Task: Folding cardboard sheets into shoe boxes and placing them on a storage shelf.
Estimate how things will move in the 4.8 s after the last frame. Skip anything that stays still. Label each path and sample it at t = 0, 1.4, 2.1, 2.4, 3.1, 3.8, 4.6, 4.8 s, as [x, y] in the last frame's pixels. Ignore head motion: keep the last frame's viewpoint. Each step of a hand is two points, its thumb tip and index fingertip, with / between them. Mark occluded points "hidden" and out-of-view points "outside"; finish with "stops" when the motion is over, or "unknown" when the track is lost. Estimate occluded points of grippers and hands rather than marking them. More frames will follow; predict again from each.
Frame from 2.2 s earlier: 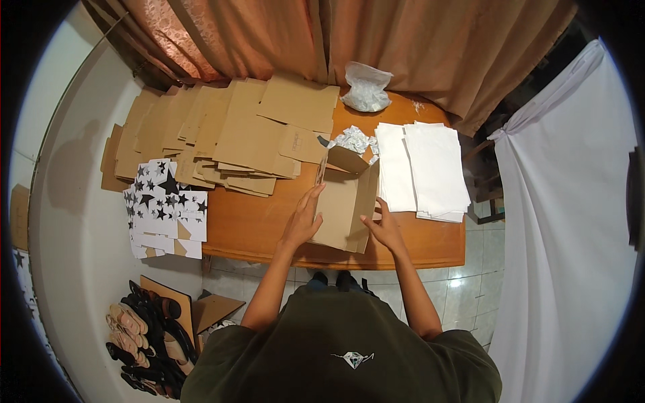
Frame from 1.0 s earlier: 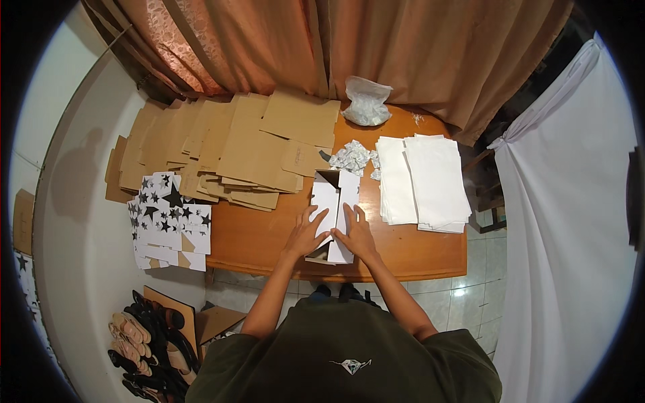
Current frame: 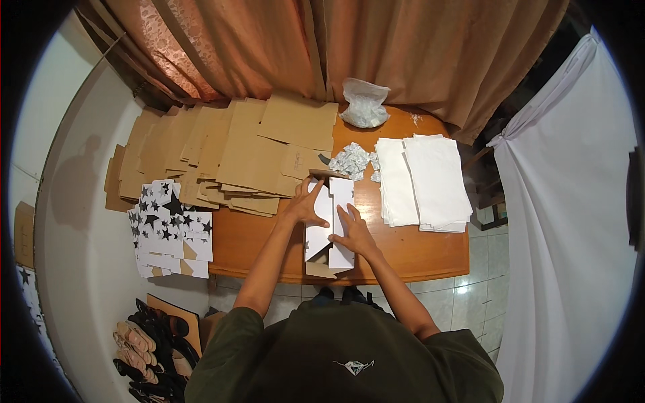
star-patterned cardboard shoe box: [330, 225] [341, 228] [343, 228] [341, 229] [340, 230] [336, 233] [340, 236] [340, 236]
left hand: [324, 229]/[321, 180] [338, 244]/[335, 219] [353, 244]/[350, 222] [354, 231]/[353, 214] [355, 229]/[356, 214] [292, 211]/[294, 205] [319, 250]/[313, 232] [319, 250]/[314, 233]
right hand: [330, 239]/[340, 206] [357, 233]/[340, 199] [381, 244]/[393, 223] [368, 255]/[375, 229] [363, 256]/[363, 236] [361, 256]/[363, 240] [338, 241]/[345, 229] [331, 235]/[333, 223]

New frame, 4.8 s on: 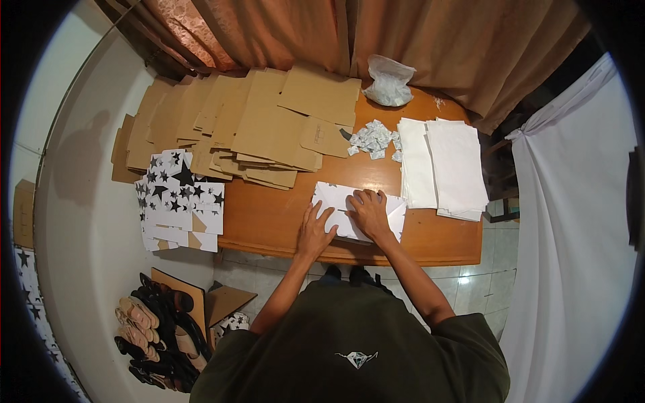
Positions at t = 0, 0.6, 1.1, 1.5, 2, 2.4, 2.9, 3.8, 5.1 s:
star-patterned cardboard shoe box: [359, 214] [357, 212] [355, 212] [357, 211] [379, 148] [363, 174] [355, 204] stops
left hand: [336, 227]/[332, 209] [338, 226]/[334, 211] [330, 214]/[326, 203] [330, 212]/[311, 189] [331, 193]/[301, 164] [318, 201]/[308, 186] [317, 228]/[310, 215] [319, 210]/[326, 221] [301, 197]/[305, 180]
right hand: [349, 212]/[352, 200] [349, 211]/[350, 198] [366, 217]/[371, 194] [389, 215]/[398, 208] [437, 192]/[436, 180] [401, 207]/[409, 194] [390, 224]/[397, 210] [394, 197]/[395, 195] [403, 199]/[402, 181]

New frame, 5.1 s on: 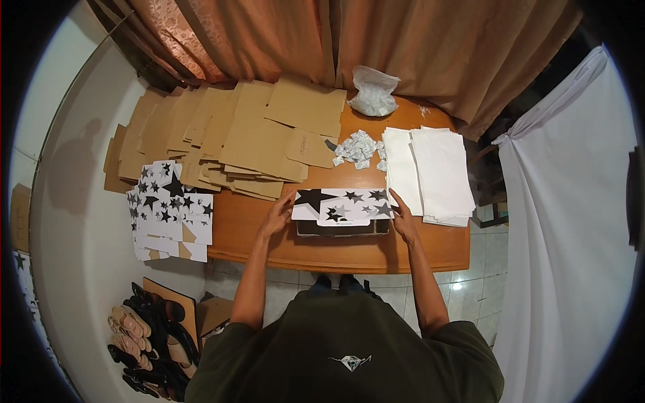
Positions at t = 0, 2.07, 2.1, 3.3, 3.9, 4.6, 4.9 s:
star-patterned cardboard shoe box: [343, 212] [274, 225] [273, 225] [272, 225] [268, 223] [264, 219] [264, 219]
left hand: [289, 208]/[293, 191] [253, 259]/[244, 255] [253, 260]/[245, 255] [268, 266]/[256, 259] [262, 262]/[255, 257] [406, 211]/[403, 208] [421, 199]/[412, 192]
right hand: [389, 208]/[388, 190] [306, 203]/[306, 194] [306, 203]/[306, 194] [309, 228]/[305, 203] [315, 224]/[313, 202] [440, 217]/[447, 212] [454, 208]/[463, 201]

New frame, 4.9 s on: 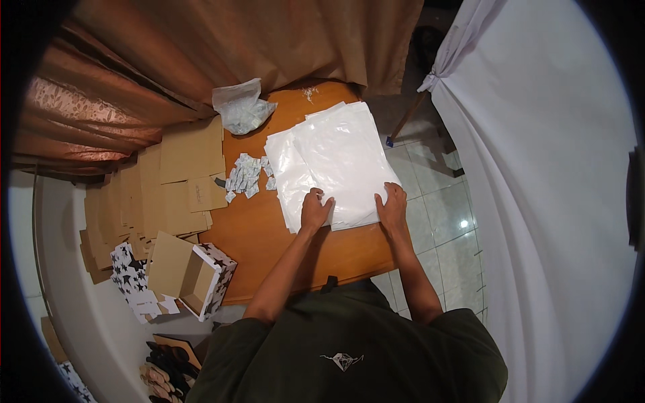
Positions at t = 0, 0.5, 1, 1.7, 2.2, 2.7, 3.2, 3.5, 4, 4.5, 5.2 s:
white tissue paper sheet: [348, 166] [349, 163] [347, 165] [322, 182] [190, 240] [181, 295] [193, 278] [196, 278] [191, 282] [206, 275] [223, 274]
left hand: [333, 199]/[322, 193] [337, 200]/[321, 189] [343, 205]/[327, 192] [311, 206]/[291, 193] [211, 267]/[201, 255] [188, 319]/[188, 318] [200, 311]/[191, 311] [205, 312]/[194, 311] [197, 296]/[190, 289] [221, 291]/[204, 275] [230, 289]/[219, 270]
right hand: [376, 196]/[386, 183] [374, 193]/[386, 182] [369, 198]/[376, 186] [347, 206]/[363, 189] [253, 246]/[250, 254] [192, 278]/[180, 250] [209, 248]/[194, 226] [214, 250]/[204, 226] [211, 273]/[195, 263] [215, 264]/[204, 260] [231, 265]/[221, 259]

